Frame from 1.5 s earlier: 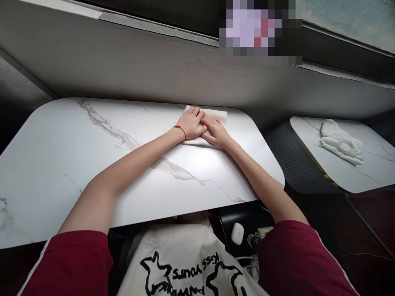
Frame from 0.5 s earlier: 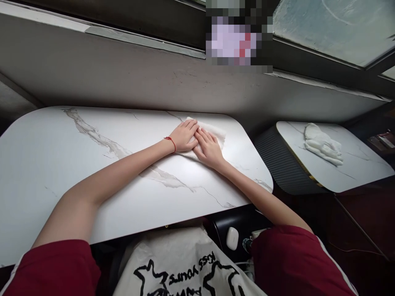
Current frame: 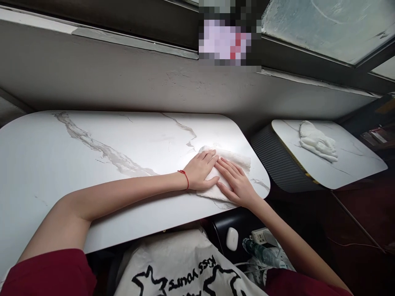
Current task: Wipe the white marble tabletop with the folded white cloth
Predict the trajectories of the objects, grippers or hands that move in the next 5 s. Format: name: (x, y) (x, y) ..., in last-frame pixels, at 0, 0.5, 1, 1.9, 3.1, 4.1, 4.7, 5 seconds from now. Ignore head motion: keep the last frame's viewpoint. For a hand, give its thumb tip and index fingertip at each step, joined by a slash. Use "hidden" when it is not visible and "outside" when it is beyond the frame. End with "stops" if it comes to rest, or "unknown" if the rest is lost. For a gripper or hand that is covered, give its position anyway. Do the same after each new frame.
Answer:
folded white cloth: (222, 173) (217, 160) (203, 131) (214, 127) (220, 134) (207, 152) (222, 185) (204, 167)
left hand: (219, 178)/(219, 158) (213, 167)/(213, 146) (191, 135)/(193, 128) (200, 133)/(208, 130) (208, 146)/(214, 136) (204, 141)/(207, 130) (225, 186)/(223, 160) (206, 166)/(202, 146)
right hand: (218, 182)/(216, 161) (217, 164)/(207, 149) (198, 134)/(192, 124) (210, 128)/(205, 119) (217, 136)/(213, 126) (207, 157)/(198, 144) (226, 189)/(213, 172) (207, 170)/(192, 157)

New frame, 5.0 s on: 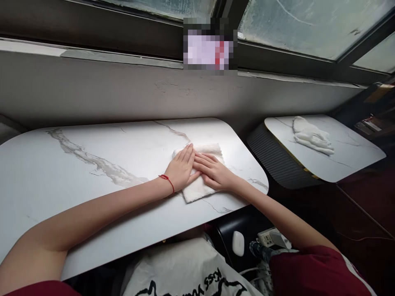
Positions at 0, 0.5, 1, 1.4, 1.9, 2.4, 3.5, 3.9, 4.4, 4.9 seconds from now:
folded white cloth: (200, 172) (160, 143) (154, 136) (155, 137) (146, 158) (127, 220) (104, 150) (91, 142) (81, 161) (54, 217)
left hand: (201, 171)/(197, 151) (157, 143)/(156, 131) (150, 136)/(149, 125) (151, 138)/(149, 124) (138, 160)/(142, 142) (117, 224)/(120, 193) (97, 151)/(99, 137) (74, 145)/(80, 133) (72, 158)/(78, 149) (35, 225)/(33, 198)
right hand: (203, 174)/(187, 162) (159, 147)/(149, 141) (152, 139)/(143, 135) (152, 140)/(144, 137) (140, 164)/(133, 156) (121, 244)/(107, 219) (97, 158)/(91, 151) (77, 152)/(73, 143) (71, 172)/(71, 157) (34, 245)/(26, 220)

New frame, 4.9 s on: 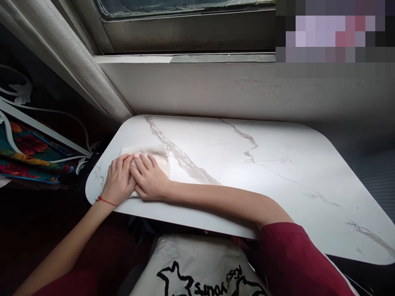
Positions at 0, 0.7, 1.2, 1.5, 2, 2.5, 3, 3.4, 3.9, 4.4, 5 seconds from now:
folded white cloth: (143, 171) (125, 160) (158, 125) (164, 123) (183, 140) (210, 185) (221, 154) (236, 133) (239, 130) (239, 133) (269, 171)
left hand: (135, 171)/(136, 155) (123, 161)/(119, 149) (154, 126)/(152, 119) (160, 124)/(159, 117) (176, 142)/(176, 129) (202, 185)/(207, 170) (215, 157)/(217, 140) (233, 133)/(231, 124) (238, 129)/(234, 117) (237, 131)/(232, 116) (265, 161)/(256, 147)
right hand: (134, 184)/(132, 167) (123, 169)/(118, 159) (156, 132)/(150, 124) (163, 130)/(157, 123) (176, 151)/(173, 136) (203, 204)/(196, 175) (215, 167)/(208, 148) (236, 139)/(227, 128) (238, 136)/(235, 121) (238, 135)/(235, 124) (277, 173)/(262, 159)

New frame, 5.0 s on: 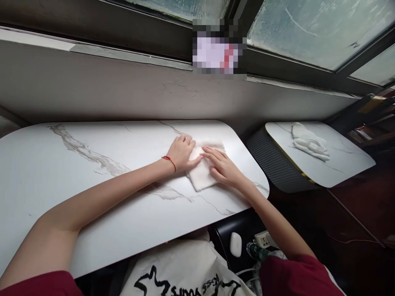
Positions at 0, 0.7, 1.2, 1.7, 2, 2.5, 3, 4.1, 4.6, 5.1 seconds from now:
folded white cloth: (206, 165) (232, 191) (217, 162) (213, 131) (214, 130) (216, 135) (244, 166) (222, 138) (208, 128) (210, 147)
left hand: (201, 157)/(194, 147) (222, 192)/(216, 172) (203, 162)/(203, 150) (203, 128)/(201, 125) (202, 128)/(202, 123) (205, 133)/(205, 126) (232, 165)/(232, 152) (210, 140)/(210, 129) (196, 129)/(196, 123) (203, 155)/(204, 142)
right hand: (210, 165)/(199, 156) (222, 191)/(220, 171) (207, 159)/(204, 145) (203, 127)/(204, 119) (203, 127)/(204, 119) (207, 132)/(208, 123) (235, 163)/(237, 151) (214, 138)/(214, 127) (200, 128)/(202, 119) (209, 147)/(207, 136)

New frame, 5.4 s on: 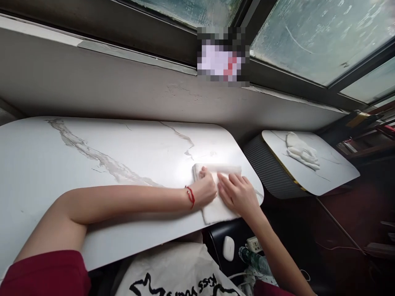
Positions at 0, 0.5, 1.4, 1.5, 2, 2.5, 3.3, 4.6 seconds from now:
folded white cloth: (218, 192) (198, 192) (161, 134) (161, 134) (163, 139) (178, 170) (184, 190) (146, 134)
left hand: (211, 193)/(210, 184) (206, 212)/(195, 173) (168, 141)/(156, 122) (167, 141)/(156, 121) (168, 147)/(157, 125) (189, 187)/(170, 155) (193, 216)/(178, 171) (151, 148)/(140, 121)
right hand: (219, 184)/(215, 174) (196, 198)/(187, 179) (154, 136)/(150, 127) (153, 135)/(151, 126) (154, 140)/(152, 130) (171, 174)/(164, 158) (177, 197)/(168, 176) (136, 136)/(134, 130)

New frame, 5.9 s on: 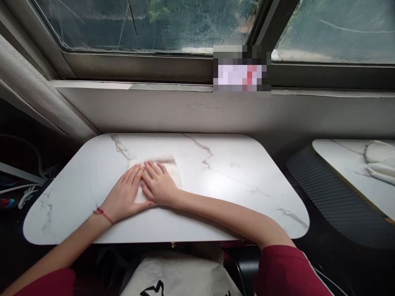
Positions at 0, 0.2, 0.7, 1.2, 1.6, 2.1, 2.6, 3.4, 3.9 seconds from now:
folded white cloth: (154, 181) (136, 195) (114, 183) (119, 161) (123, 150) (111, 146) (98, 176) (83, 193) (123, 150)
left hand: (153, 202)/(146, 167) (142, 219)/(126, 184) (112, 191)/(100, 175) (119, 171)/(110, 158) (119, 156)/(113, 144) (99, 151)/(98, 142) (101, 170)/(100, 159) (94, 190)/(89, 175) (135, 148)/(129, 144)
right hand: (140, 183)/(141, 171) (125, 204)/(123, 189) (106, 186)/(101, 180) (115, 165)/(109, 162) (117, 150)/(110, 146) (99, 148)/(98, 143) (81, 195)/(79, 166) (77, 221)/(63, 198) (119, 166)/(112, 153)

